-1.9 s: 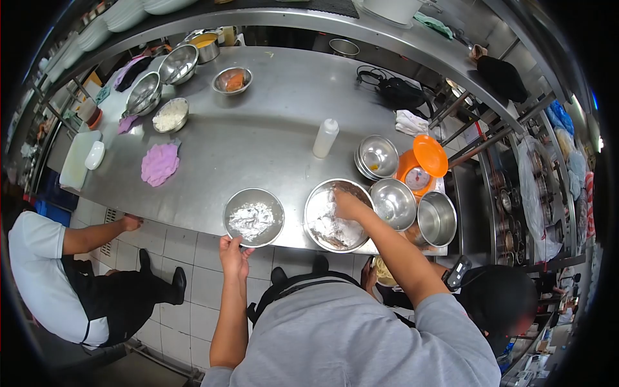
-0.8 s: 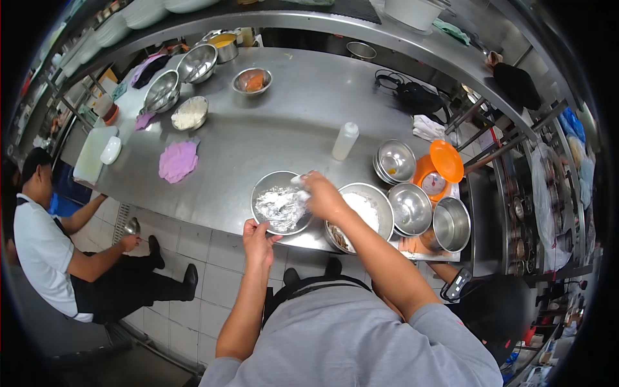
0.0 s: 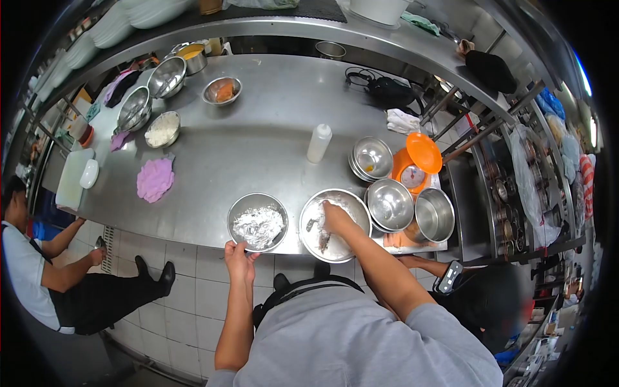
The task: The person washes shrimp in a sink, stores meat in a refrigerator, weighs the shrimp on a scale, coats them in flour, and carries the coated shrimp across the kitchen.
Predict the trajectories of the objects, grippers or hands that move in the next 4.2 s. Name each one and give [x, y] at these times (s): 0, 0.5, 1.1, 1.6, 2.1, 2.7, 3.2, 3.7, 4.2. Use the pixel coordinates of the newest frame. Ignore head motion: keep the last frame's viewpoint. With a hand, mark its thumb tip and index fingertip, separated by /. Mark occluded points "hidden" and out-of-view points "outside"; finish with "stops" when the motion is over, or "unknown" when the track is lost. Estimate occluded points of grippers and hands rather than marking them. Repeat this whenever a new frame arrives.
small steel bowl of floured shrimp: [257, 223] [256, 221] [255, 225] [255, 226] [255, 224] [255, 230] [250, 232] [248, 231] [242, 228]
handful of floured shrimp: [322, 227] [328, 229] [317, 231] [325, 224] [317, 233] [311, 235] [307, 234] [309, 225] [311, 234]
right hand: [327, 218]/[326, 203] [328, 216]/[326, 208] [324, 232]/[312, 225] [333, 222]/[324, 206] [330, 232]/[318, 219] [322, 237]/[313, 221] [318, 237]/[308, 222] [320, 226]/[310, 214] [326, 238]/[315, 221]

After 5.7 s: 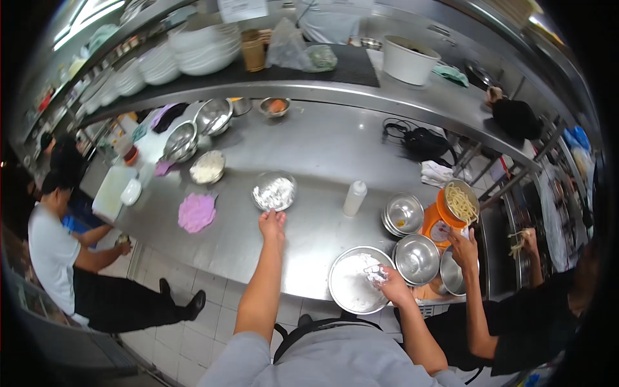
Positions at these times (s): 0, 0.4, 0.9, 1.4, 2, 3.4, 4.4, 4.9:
small steel bowl of floured shrimp: [275, 192] [282, 132] [282, 132] hidden hidden hidden hidden hidden
left hand: [274, 208]/[269, 206] [304, 221]/[304, 215] [325, 323]/[331, 318] [365, 382]/[367, 379] outside [550, 310]/[548, 310] [580, 286]/[579, 286] unknown
right hand: [374, 279]/[372, 268] [387, 289]/[387, 280] [391, 334]/[384, 329] outside unknown

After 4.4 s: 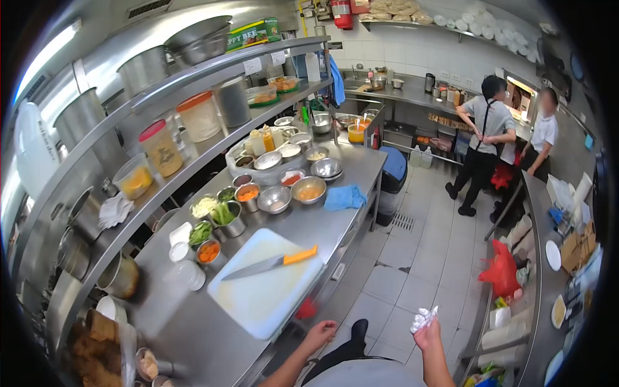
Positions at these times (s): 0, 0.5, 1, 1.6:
blue cleaning cloth: [344, 197] [348, 188] [354, 189] [385, 130]
left hand: [333, 327]/[334, 322] [363, 191]/[359, 185] [362, 187]/[355, 187] [403, 127]/[401, 126]
right hand: [436, 307]/[422, 311] [473, 222]/[465, 222] [463, 161]/[458, 163] [434, 118]/[429, 120]

